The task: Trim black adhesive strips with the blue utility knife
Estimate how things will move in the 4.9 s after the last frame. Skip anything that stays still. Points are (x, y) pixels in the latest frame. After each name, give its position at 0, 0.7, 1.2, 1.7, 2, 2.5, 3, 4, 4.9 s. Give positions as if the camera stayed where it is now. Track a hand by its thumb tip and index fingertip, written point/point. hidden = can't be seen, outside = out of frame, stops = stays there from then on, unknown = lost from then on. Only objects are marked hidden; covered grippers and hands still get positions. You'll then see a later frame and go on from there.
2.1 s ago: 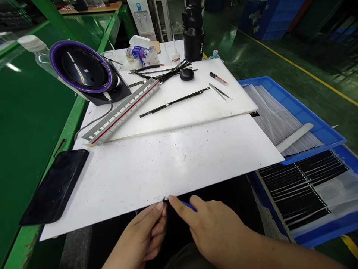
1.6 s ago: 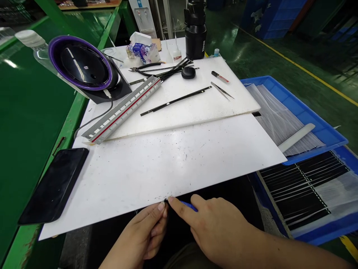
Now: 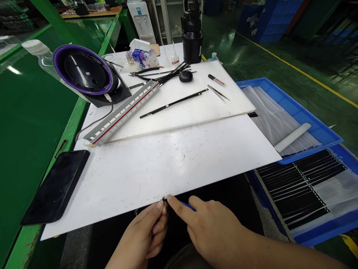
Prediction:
left hand: (164, 199)/(165, 218) (162, 201)/(162, 219) (164, 200)/(159, 223) (164, 201)/(164, 217) (164, 199)/(165, 219) (164, 200)/(159, 221) (162, 203)/(157, 223) (164, 201)/(164, 218) (166, 205)/(167, 219)
right hand: (192, 223)/(168, 199) (192, 219)/(169, 196) (195, 220)/(169, 199) (192, 217)/(169, 196) (192, 221)/(168, 198) (193, 216)/(169, 197) (197, 220)/(169, 198) (196, 213)/(172, 193) (197, 217)/(171, 197)

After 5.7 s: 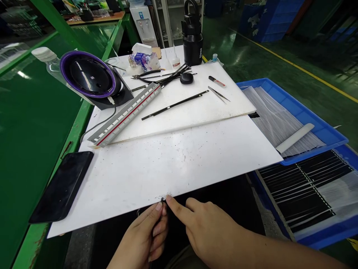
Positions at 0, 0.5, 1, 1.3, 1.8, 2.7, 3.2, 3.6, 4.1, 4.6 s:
black adhesive strip: (153, 228) (154, 228) (153, 228) (153, 228) (153, 227) (151, 226) (150, 226) (149, 226) (152, 228) (146, 239)
left hand: (163, 200)/(166, 216) (165, 201)/(166, 219) (165, 201)/(165, 218) (165, 202)/(167, 216) (165, 202)/(166, 216) (163, 203)/(161, 221) (163, 203)/(161, 221) (163, 203)/(162, 218) (165, 202)/(165, 218) (156, 211)/(159, 226)
right hand: (189, 224)/(167, 197) (190, 225)/(166, 199) (189, 224)/(166, 198) (189, 224)/(167, 199) (189, 225)/(166, 199) (192, 219)/(167, 198) (190, 220)/(167, 199) (191, 220)/(168, 197) (188, 224)/(166, 199) (210, 193)/(189, 165)

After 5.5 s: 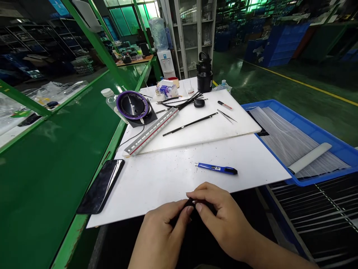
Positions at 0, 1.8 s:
black adhesive strip: (191, 205) (191, 153)
grey slotted bar with red stripe: (152, 131) (172, 156)
left hand: (191, 207)/(198, 206) (136, 196)/(141, 178)
right hand: (199, 206)/(185, 202) (242, 112)/(242, 116)

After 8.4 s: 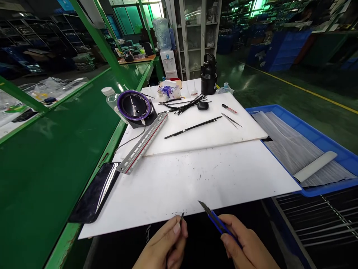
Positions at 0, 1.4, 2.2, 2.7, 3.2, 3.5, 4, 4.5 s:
blue utility knife: (220, 225) (208, 234) (217, 224) (226, 214) stops
black adhesive strip: hidden (191, 238) (187, 242) (191, 235) (190, 229) (191, 227) stops
right hand: (220, 232)/(212, 225) (216, 258)/(194, 217) (225, 248)/(204, 208) (233, 227)/(209, 206) (235, 225)/(210, 208) (235, 229)/(210, 208) stops

